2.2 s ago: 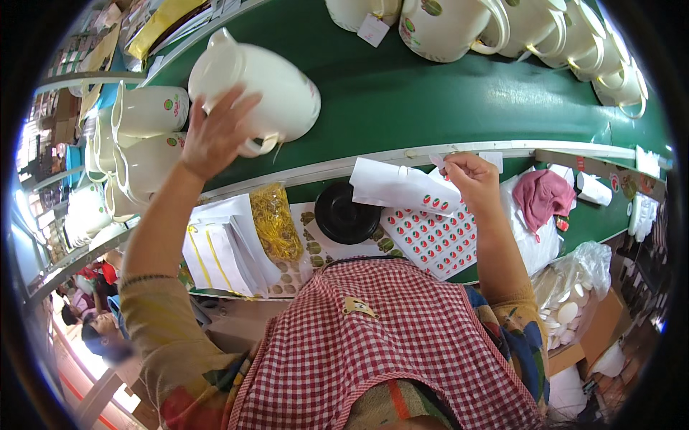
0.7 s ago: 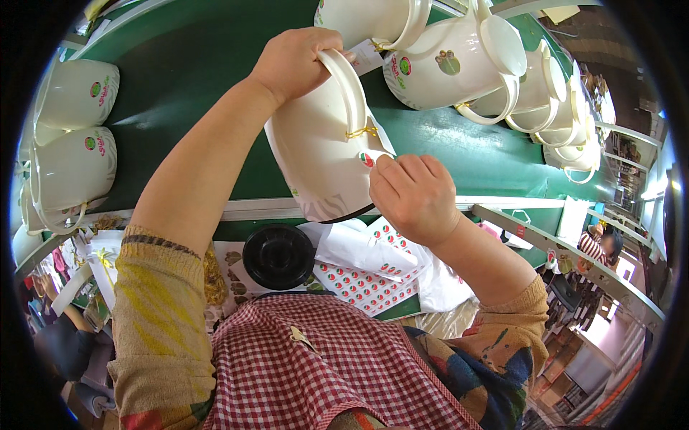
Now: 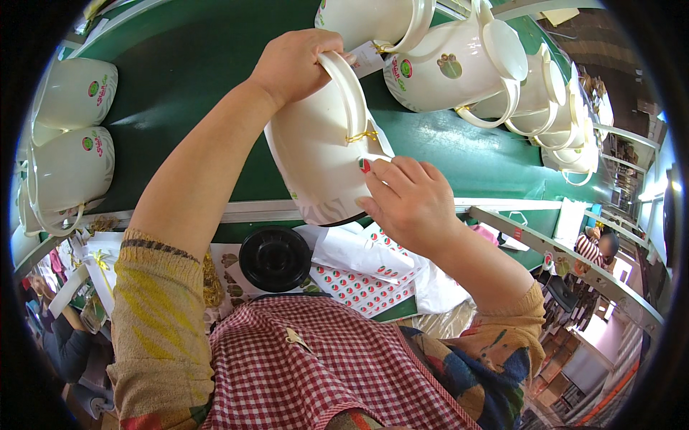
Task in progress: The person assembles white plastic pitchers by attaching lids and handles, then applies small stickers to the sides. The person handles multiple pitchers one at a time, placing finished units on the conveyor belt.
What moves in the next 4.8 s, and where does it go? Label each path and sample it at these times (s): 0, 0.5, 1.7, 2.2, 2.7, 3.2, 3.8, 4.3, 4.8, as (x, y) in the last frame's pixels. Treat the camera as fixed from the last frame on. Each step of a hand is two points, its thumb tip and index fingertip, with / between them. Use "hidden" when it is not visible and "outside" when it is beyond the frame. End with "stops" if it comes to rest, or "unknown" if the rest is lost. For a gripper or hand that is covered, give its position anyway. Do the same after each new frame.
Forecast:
white plastic pitcher: (323, 145) (325, 144) (509, 159) stops
round white screw lid: hidden hidden hidden hidden hidden hidden hidden (395, 364) (403, 380)
left hand: (346, 59)/(331, 60) (338, 62)/(319, 62) (354, 164)/(380, 163) (108, 192)/(106, 186) (404, 349)/(413, 352) (423, 352)/(433, 354) (403, 344)/(415, 342) (405, 343)/(425, 340) (415, 354)/(434, 344)
right hand: (370, 203)/(375, 185) (397, 187)/(418, 150) (431, 209)/(430, 195) (400, 262)/(402, 252) (408, 372)/(417, 370) (410, 367)/(422, 366) (403, 356)/(410, 348) (402, 354)/(410, 344) (414, 373)/(417, 362)

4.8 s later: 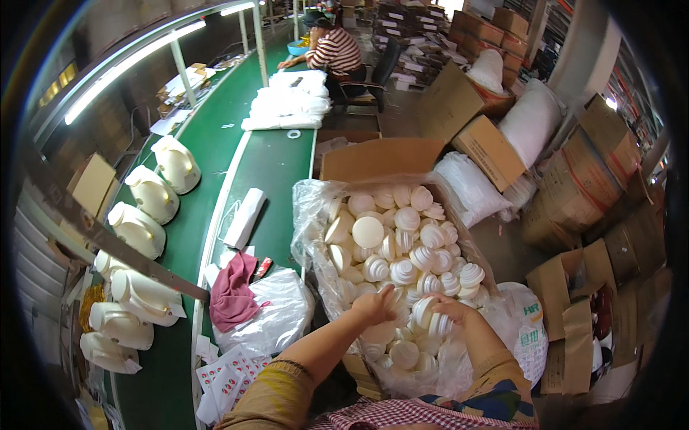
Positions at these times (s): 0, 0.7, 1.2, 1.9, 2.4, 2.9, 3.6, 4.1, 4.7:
round white screw lid: (426, 312) (404, 272) (190, 421) hidden hidden outside (145, 422) (144, 407) (141, 405)
round white screw lid: (441, 324) (413, 296) outside hidden hidden hidden hidden hidden hidden
round white screw lid: (377, 328) (299, 399) outside hidden hidden hidden hidden hidden hidden
round white screw lid: (394, 312) (313, 347) outside hidden hidden hidden hidden hidden hidden
left hand: (393, 319)/(390, 287) (296, 366)/(296, 340) outside unknown
right hand: (432, 310)/(424, 299) (417, 266)/(398, 267) outside/(167, 429) unknown

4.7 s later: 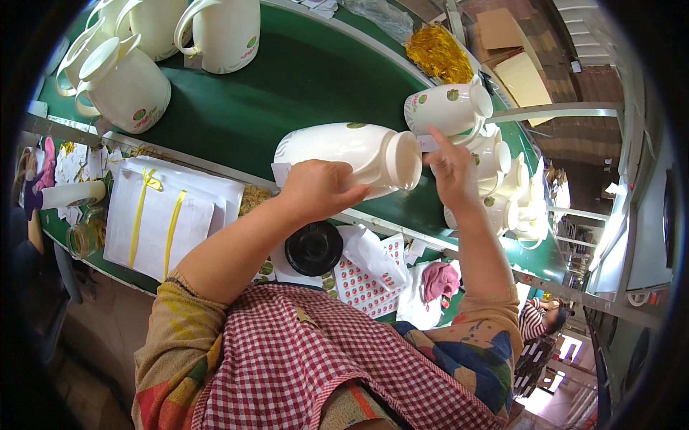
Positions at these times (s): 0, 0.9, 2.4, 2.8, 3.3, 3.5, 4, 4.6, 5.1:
white plastic pitcher: (339, 159) (340, 158) (384, 148) (404, 144) (388, 158) stops
white plastic pitcher: (226, 32) (226, 32) (226, 32) (226, 32) (260, 56) (302, 89) (314, 125) stops
round white screw lid: (404, 161) (399, 155) (421, 137) (440, 132) hidden hidden hidden hidden hidden
round white screw lid: outside outside outside outside (260, 10) (327, 42) (357, 95) (368, 99) (360, 99)
left hand: (365, 190)/(343, 187) (365, 195)/(342, 192) (390, 180)/(379, 192) (280, 62)/(256, 39) (248, 56)/(242, 49) (290, 95)/(284, 82) (326, 136)/(317, 124) (326, 136)/(311, 129) (327, 137)/(312, 133)
right hand: (428, 157)/(430, 128) (429, 157)/(431, 144) (405, 151)/(420, 126) (407, 124)/(416, 96) (252, 26)/outside (314, 64)/(312, 18) (342, 122)/(345, 73) (385, 89)/(388, 74) (360, 125)/(354, 68)

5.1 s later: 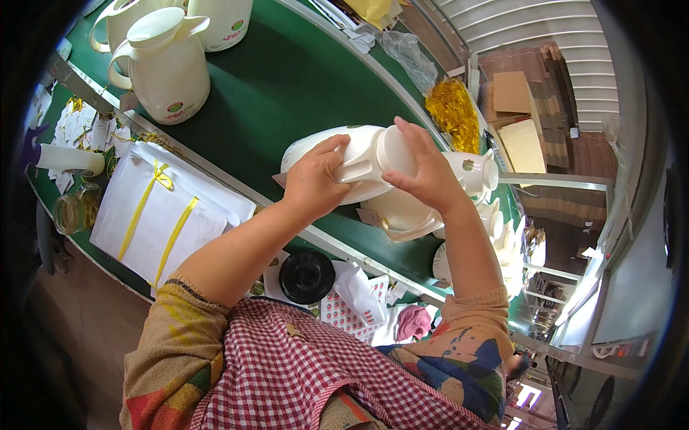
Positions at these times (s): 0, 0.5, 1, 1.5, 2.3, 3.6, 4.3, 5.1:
white plastic pitcher: (334, 163) (333, 167) (338, 169) (349, 182) (358, 177) (366, 183) (377, 175) (377, 175)
white plastic pitcher: (168, 71) (168, 71) (168, 71) (168, 71) (168, 71) (168, 71) (178, 79) (309, 154)
round white screw lid: (395, 154) (393, 157) (392, 160) (404, 166) (406, 178) (409, 171) hidden hidden
round white screw lid: (156, 26) (156, 26) (156, 26) (156, 26) (156, 26) (156, 26) (174, 34) (345, 124)
left hand: (352, 180)/(339, 173) (352, 185)/(339, 173) (346, 185)/(329, 177) (366, 212)/(360, 215) (358, 181)/(349, 196) (367, 200)/(356, 207) (146, 74)/(152, 48) (313, 153)/(302, 135)
right hand: (388, 178)/(395, 121) (381, 172)/(395, 130) (406, 172)/(417, 147) (371, 185)/(372, 152) (382, 184)/(392, 146) (379, 167)/(396, 147) (389, 136)/(399, 110) (338, 147)/(333, 97)

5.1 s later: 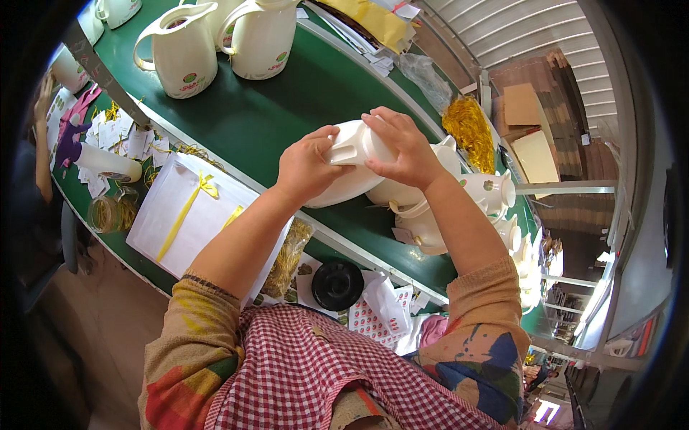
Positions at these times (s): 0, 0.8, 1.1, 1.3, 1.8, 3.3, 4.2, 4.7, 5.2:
white plastic pitcher: (342, 170) (342, 170) (338, 169) (336, 168) (342, 168) (322, 169) (333, 188) (358, 144) (367, 154)
white plastic pitcher: (264, 39) (264, 39) (264, 39) (264, 39) (264, 39) (264, 39) (264, 39) (264, 39) (279, 40)
round white screw lid: (377, 143) (377, 148) (376, 146) (380, 146) (382, 144) (354, 148) (363, 178) (387, 128) (404, 140)
left hand: (347, 168)/(337, 153) (349, 176)/(338, 163) (347, 171)/(337, 157) (353, 173)/(340, 162) (350, 171)/(339, 160) (308, 160)/(307, 127) (335, 201)/(327, 179) (361, 166)/(355, 156) (265, 35)/(246, 27)
right hand: (370, 163)/(365, 119) (373, 170)/(360, 132) (374, 168)/(360, 127) (371, 162)/(377, 118) (372, 154)/(379, 117) (325, 171)/(335, 134) (345, 192)/(359, 159) (392, 124)/(401, 100) (313, 29)/outside

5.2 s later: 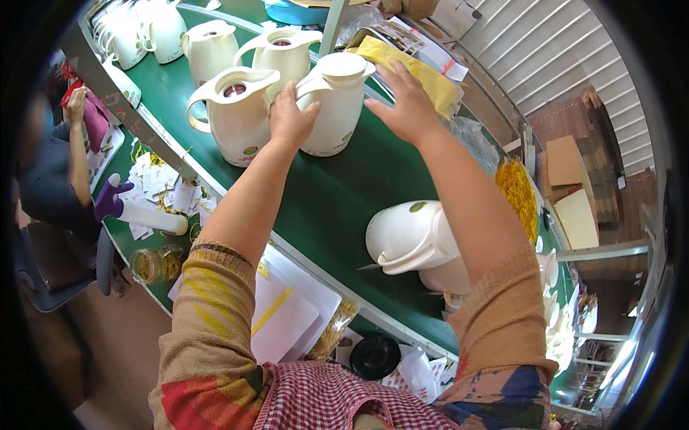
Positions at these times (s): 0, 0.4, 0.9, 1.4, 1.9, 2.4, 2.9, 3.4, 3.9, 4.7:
white plastic pitcher: (332, 110) (336, 144) (347, 181) (344, 183) (353, 182) (349, 185) (355, 186) (344, 195) (343, 189) (364, 202)
round white screw lid: (342, 67) (359, 112) (393, 163) (384, 163) (395, 160) (381, 164) (381, 158) (379, 163) (373, 158) (410, 193)
left hand: (318, 104)/(297, 92) (345, 153)/(333, 140) (366, 200)/(352, 187) (362, 195)/(348, 182) (368, 193)/(355, 183) (370, 197)/(353, 184) (339, 196)/(340, 173) (315, 189)/(323, 155) (313, 191)/(317, 153) (335, 203)/(341, 176)
right hand: (367, 105)/(380, 71) (354, 133)/(361, 90) (394, 201)/(378, 142) (377, 189)/(377, 133) (408, 131)/(417, 114) (378, 173)/(375, 136) (350, 171)/(357, 143) (334, 171)/(353, 134) (326, 162)/(349, 137) (363, 179)/(384, 153)

